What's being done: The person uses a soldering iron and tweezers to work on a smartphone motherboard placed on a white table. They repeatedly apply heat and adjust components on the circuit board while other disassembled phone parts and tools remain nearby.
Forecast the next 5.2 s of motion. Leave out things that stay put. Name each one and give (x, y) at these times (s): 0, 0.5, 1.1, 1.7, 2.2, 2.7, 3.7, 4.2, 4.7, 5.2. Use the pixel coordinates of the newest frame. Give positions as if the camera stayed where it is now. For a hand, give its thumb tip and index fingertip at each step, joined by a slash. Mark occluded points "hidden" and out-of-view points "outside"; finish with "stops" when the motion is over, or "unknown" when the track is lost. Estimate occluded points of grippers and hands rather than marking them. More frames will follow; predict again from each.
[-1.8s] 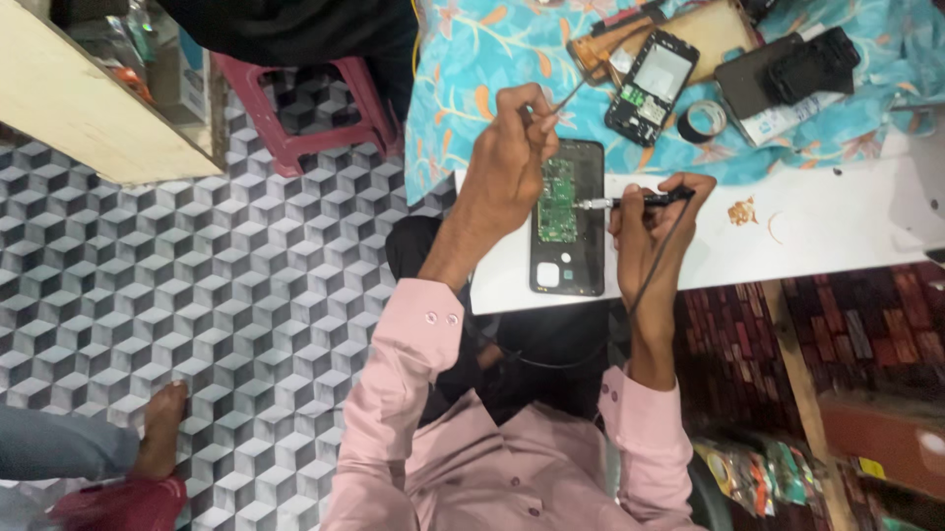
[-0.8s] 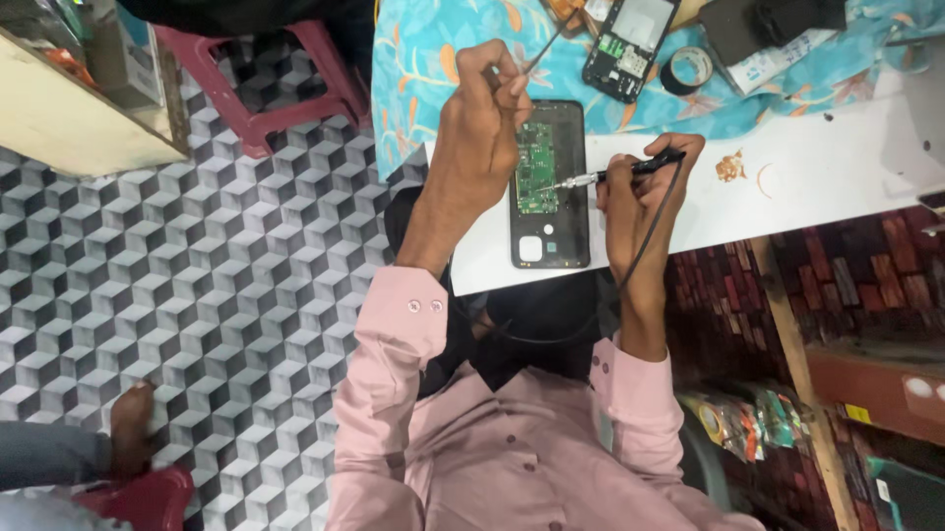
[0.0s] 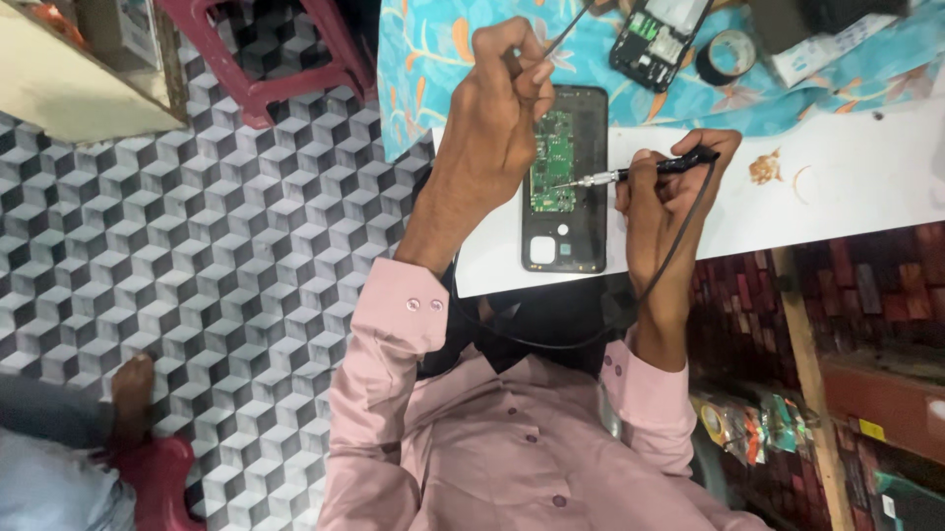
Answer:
black corded soldering iron: (641, 171) (648, 177) (669, 190) (658, 189) (650, 185) (645, 182) (643, 174) (652, 174) (661, 163) (648, 167)
right hand: (643, 152)/(677, 153) (646, 158)/(684, 156) (673, 176)/(712, 167) (663, 168)/(700, 170) (653, 166)/(685, 170) (645, 166)/(681, 158) (647, 150)/(679, 147) (656, 153)/(687, 152) (663, 143)/(714, 135) (647, 145)/(693, 133)

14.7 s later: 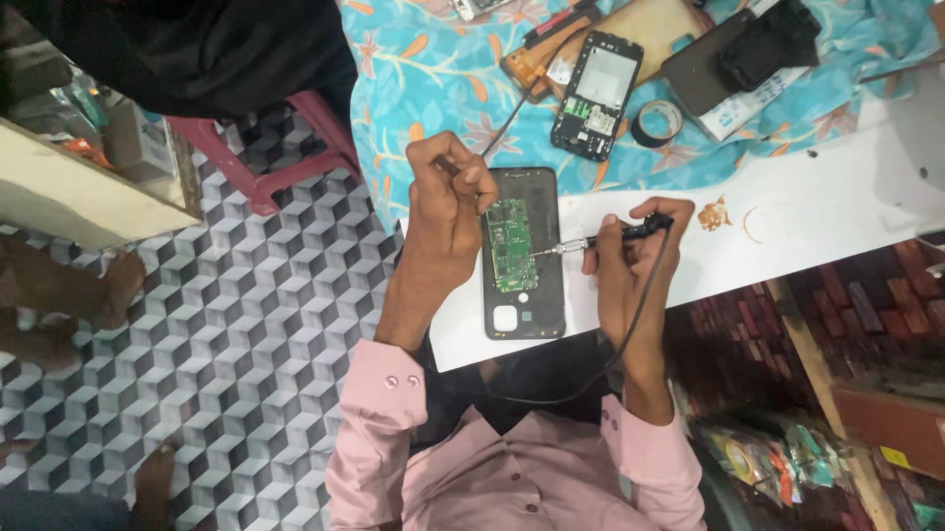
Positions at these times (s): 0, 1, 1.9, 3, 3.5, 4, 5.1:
black corded soldering iron: (607, 237) (600, 240) (602, 250) (555, 260) (555, 255) (565, 274) (596, 266)
left hand: (469, 163)/(462, 157) (468, 165)/(462, 159) (467, 167)/(457, 151) (469, 166)/(465, 146) (462, 168)/(466, 135) (398, 434)/(389, 316) (592, 327)/(572, 269)
right hand: (607, 217)/(636, 213) (599, 218)/(624, 222) (600, 233)/(634, 227) (536, 255)/(564, 246) (534, 250)/(562, 236) (541, 259)/(562, 261) (563, 286)/(559, 265)

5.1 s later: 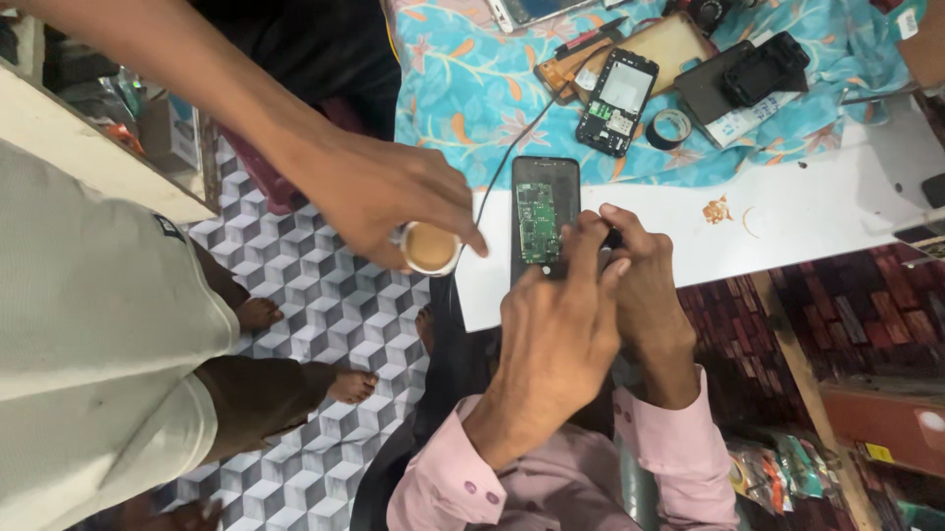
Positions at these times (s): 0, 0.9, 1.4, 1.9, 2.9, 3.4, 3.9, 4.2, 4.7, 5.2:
black corded soldering iron: (607, 237) (588, 240) (582, 241) (586, 240) (607, 242) (611, 246) (609, 240) (616, 244) (633, 230) (617, 228)
metal tweezers: hidden hidden (468, 478) (379, 419) (485, 147) (490, 153) (483, 146) stops
left hand: (615, 268)/(597, 219) (623, 366)/(606, 322) (393, 414)/(431, 399) (278, 394)/(324, 375) (480, 114)/(493, 113) (484, 127)/(493, 130) (487, 127)/(496, 135) stops
right hand: (576, 257)/(574, 235) (561, 231)/(576, 230) (561, 230)/(595, 216) (562, 230)/(598, 213) (590, 233)/(623, 226) (591, 233)/(632, 229) (592, 234)/(629, 228) (598, 234)/(633, 231) (627, 219)/(675, 209) (608, 217)/(643, 200)

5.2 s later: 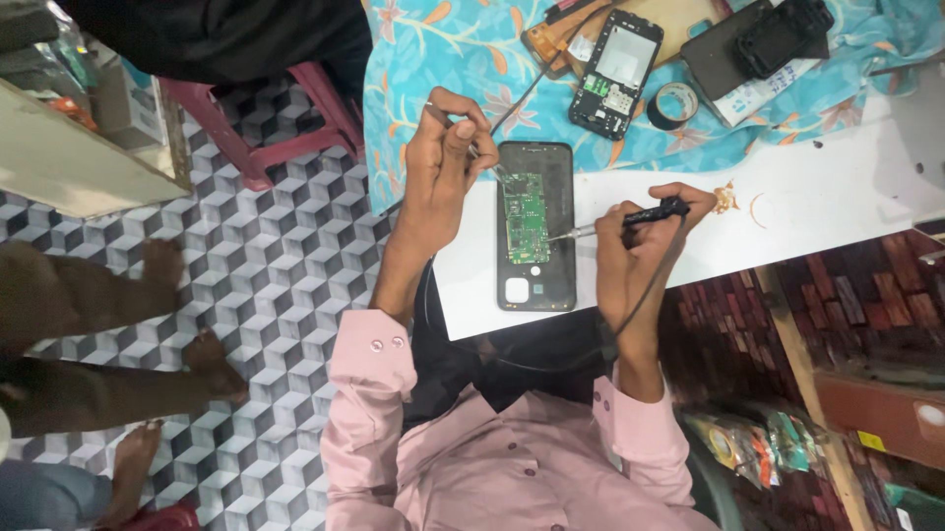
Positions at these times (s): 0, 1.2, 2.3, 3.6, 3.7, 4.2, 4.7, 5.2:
metal tweezers: (467, 142) (466, 148) (463, 140) (470, 154) (440, 172) (493, 247) (509, 259) (465, 130)
left hand: (467, 117)/(478, 126) (466, 123)/(478, 135) (462, 116)/(474, 133) (455, 120)/(468, 126) (402, 148)/(416, 141) (428, 228)/(456, 228) (449, 240)/(463, 246) (444, 75)/(471, 97)
right hand: (610, 209)/(649, 192) (602, 200)/(632, 196) (602, 200)/(630, 195) (613, 212)/(619, 228) (615, 204)/(620, 229) (605, 207)/(596, 239) (614, 210)/(644, 204) (619, 207)/(629, 228)

